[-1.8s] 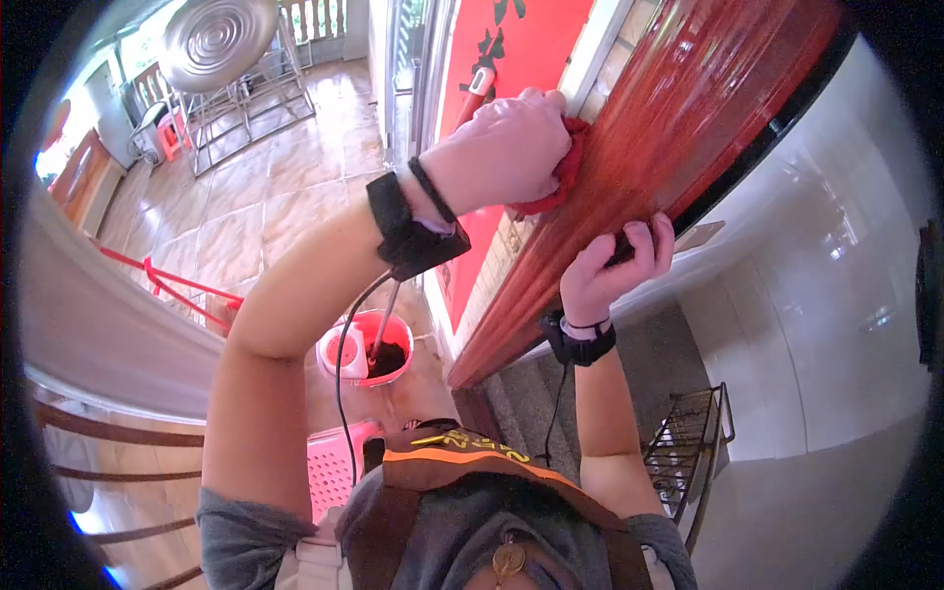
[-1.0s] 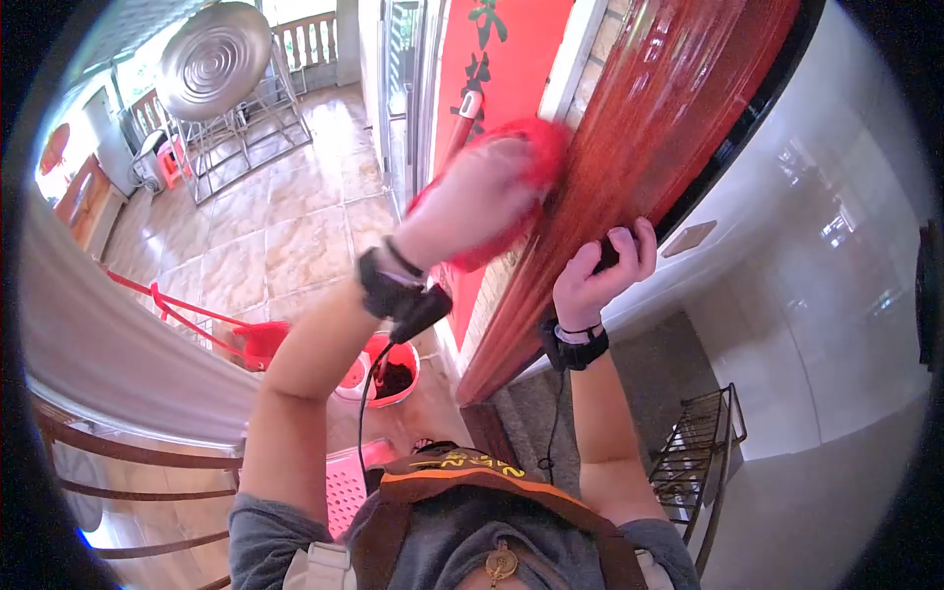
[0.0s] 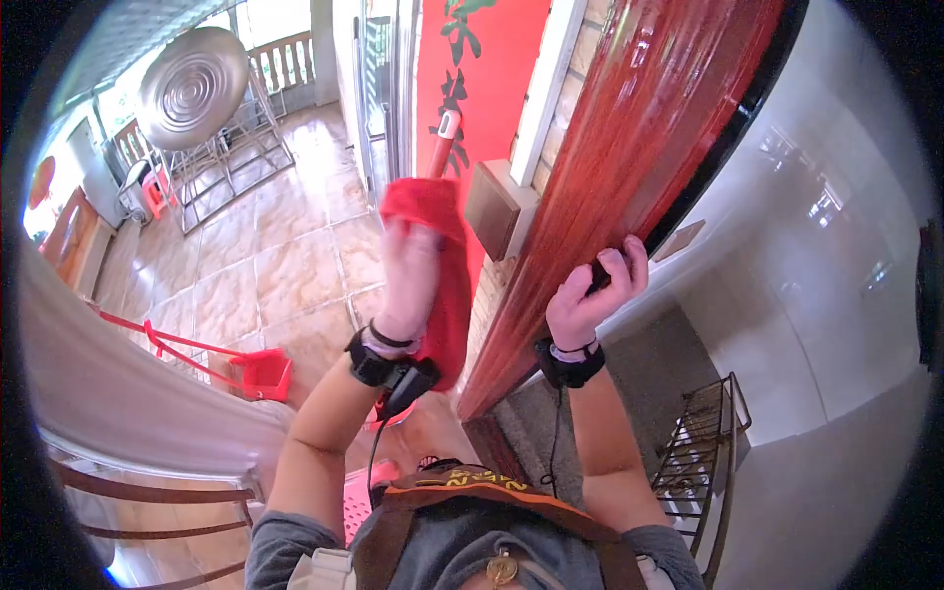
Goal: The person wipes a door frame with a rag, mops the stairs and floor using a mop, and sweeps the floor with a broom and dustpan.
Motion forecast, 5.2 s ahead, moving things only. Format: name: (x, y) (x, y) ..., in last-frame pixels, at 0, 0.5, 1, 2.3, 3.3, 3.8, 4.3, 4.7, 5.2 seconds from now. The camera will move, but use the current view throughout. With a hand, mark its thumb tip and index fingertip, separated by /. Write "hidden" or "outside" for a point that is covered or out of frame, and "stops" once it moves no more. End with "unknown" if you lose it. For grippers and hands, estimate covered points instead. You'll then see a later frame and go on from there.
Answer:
red cleaning cloth: (440, 265) (521, 261) (471, 293) (505, 231) (471, 213) (508, 318) (478, 386) (357, 423) (317, 421)
left hand: (446, 214)/(456, 204) (535, 232)/(532, 203) (489, 298)/(488, 270) (499, 186)/(512, 173) (479, 200)/(469, 175) (523, 326)/(524, 292) (473, 383)/(471, 381) (355, 421)/(365, 428) (311, 403)/(316, 410)
right hand: (588, 262)/(609, 252) (589, 265)/(609, 252) (587, 263)/(608, 250) (582, 268)/(606, 250) (584, 268)/(607, 251) (587, 270)/(607, 253) (575, 272)/(591, 262) (426, 385)/(418, 368) (400, 305)/(415, 288)

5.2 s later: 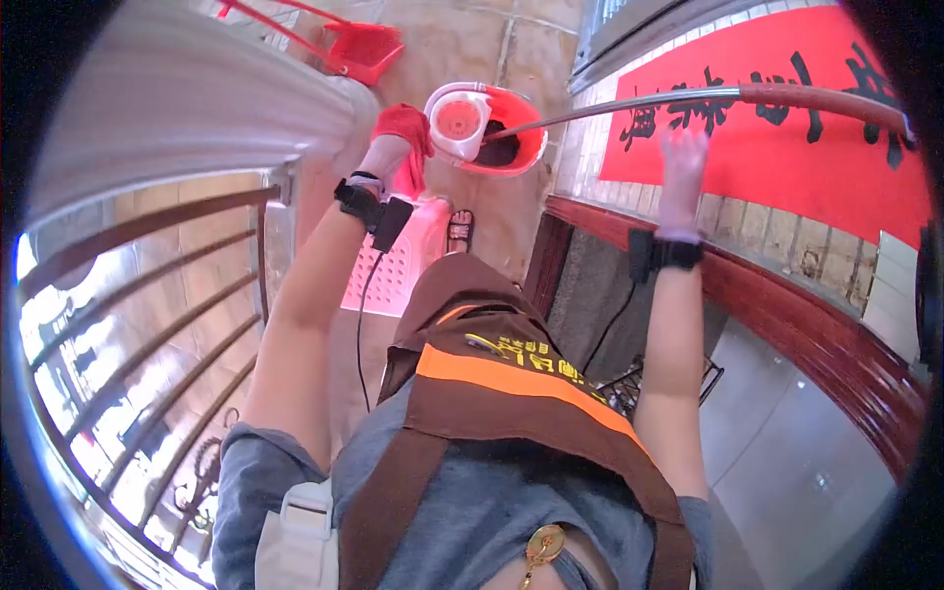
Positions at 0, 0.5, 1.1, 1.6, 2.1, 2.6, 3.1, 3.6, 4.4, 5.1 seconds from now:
red cleaning cloth: (406, 136) (466, 117) stops
mop with purple head and red grip: (693, 94) (694, 132) (628, 457) (604, 519) (613, 473) (590, 489) (529, 541) (528, 548) (575, 517) (553, 500)
left hand: (426, 132)/(427, 143) (466, 145)/(465, 138) (623, 470)/(636, 471) (593, 502)/(602, 507) (582, 430)/(586, 422) (559, 430)/(562, 424) (509, 511)/(510, 506) (505, 516)/(507, 512) (544, 467)/(544, 460) (529, 431)/(534, 427)
right hand: (667, 126)/(691, 120) (783, 133)/(761, 174) outside outside outside/(592, 584) (574, 585)/(570, 583) outside outside outside (532, 588)/(525, 586)

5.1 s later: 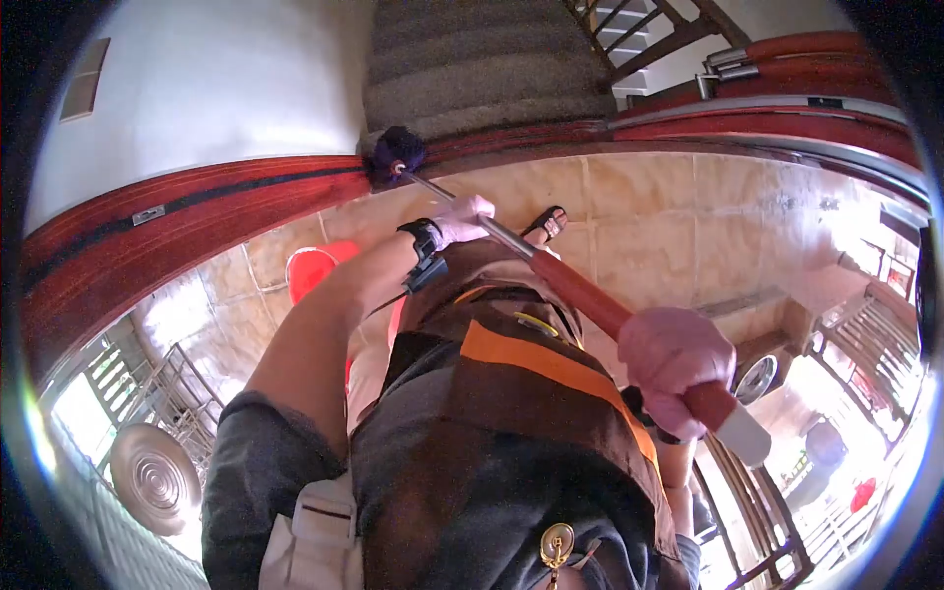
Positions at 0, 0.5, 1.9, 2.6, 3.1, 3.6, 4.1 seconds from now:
mop with purple head and red grip: (504, 236) (741, 268) (474, 222) (361, 265) (394, 300) (403, 301) (398, 323)
left hand: (491, 225)/(478, 224) (699, 253)/(690, 248) (466, 229)/(456, 227) (401, 218)/(398, 216) (426, 236)/(411, 223) (422, 234)/(412, 229) (423, 242)/(411, 237)
right hand: (655, 398)/(666, 391) (857, 462)/(842, 461) (678, 249)/(663, 281) (333, 362)/(363, 340) (374, 451)/(386, 438) (427, 447)/(414, 439) (425, 501)/(416, 491)

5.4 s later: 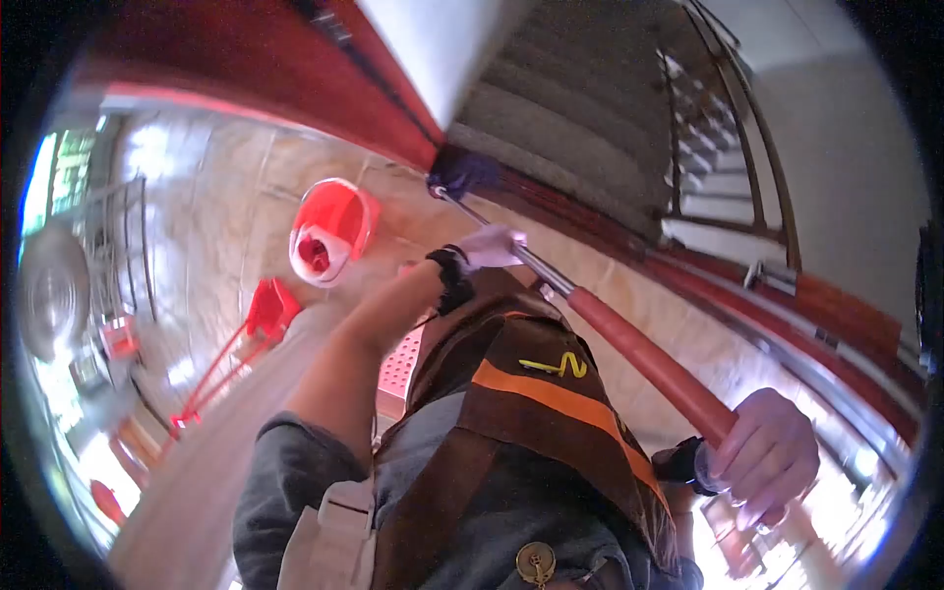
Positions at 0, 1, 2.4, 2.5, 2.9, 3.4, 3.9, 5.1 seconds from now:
mop with purple head and red grip: (541, 267) (710, 483) (802, 471) (804, 472) (810, 479) (830, 481) (826, 456) (819, 447)
left hand: (523, 254)/(517, 252) (656, 426)/(662, 422) (773, 449)/(776, 445) (778, 450)/(779, 447) (796, 463)/(797, 462) (818, 471)/(818, 470) (813, 449)/(813, 444) (809, 442)/(807, 439)
right hand: (757, 527)/(742, 506) outside (821, 519)/(813, 523) (823, 519)/(815, 522) (814, 544)/(808, 546) (835, 521)/(833, 523) (835, 485)/(832, 485) (834, 480)/(832, 481)

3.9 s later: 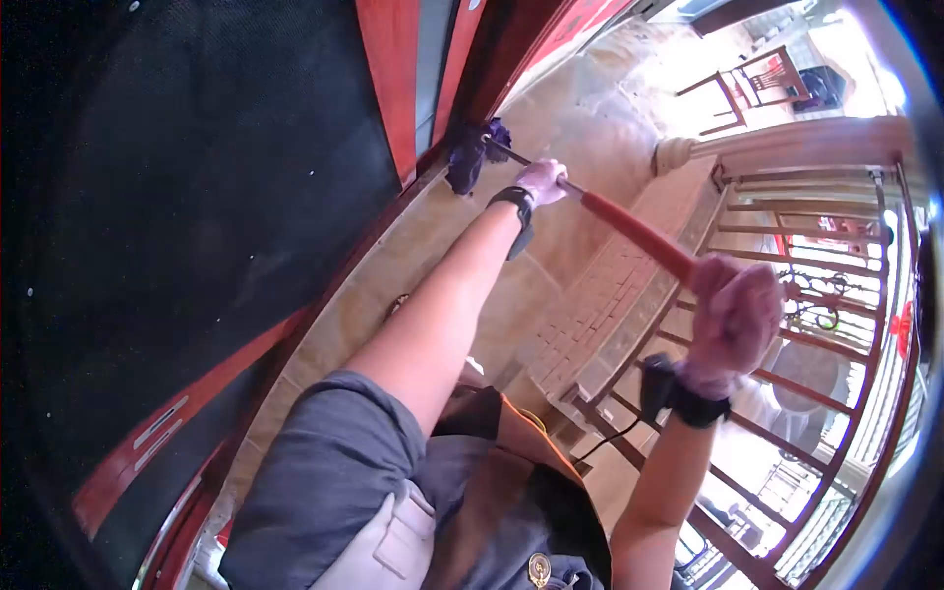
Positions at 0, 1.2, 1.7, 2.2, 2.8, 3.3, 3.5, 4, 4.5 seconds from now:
mop with purple head and red grip: (569, 189) (465, 264) (292, 353) (350, 414) (470, 421) (391, 442) (317, 470) (247, 509) (257, 502)
left hand: (575, 185)/(559, 180) (463, 272)/(460, 273) (324, 356)/(324, 357) (360, 399)/(358, 395) (476, 369)/(471, 364) (389, 413)/(387, 409) (327, 442)/(327, 435) (259, 482)/(257, 480) (270, 487)/(268, 485)
right hand: (755, 285)/(726, 302) (739, 197)/(733, 227) (360, 270)/(360, 286) (535, 383)/(509, 389) (665, 561)/(649, 569) (573, 526)/(560, 538) (388, 553)/(391, 561) (246, 544)/(249, 542) (285, 527)/(263, 512)

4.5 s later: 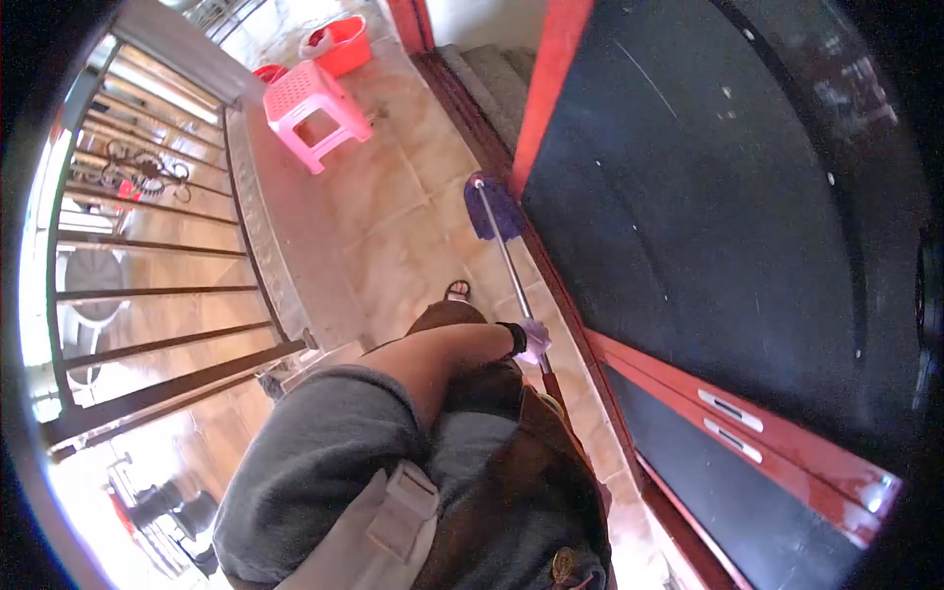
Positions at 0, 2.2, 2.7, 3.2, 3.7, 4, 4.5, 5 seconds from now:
mop with purple head and red grip: (534, 336) hidden hidden hidden outside outside outside (399, 20)

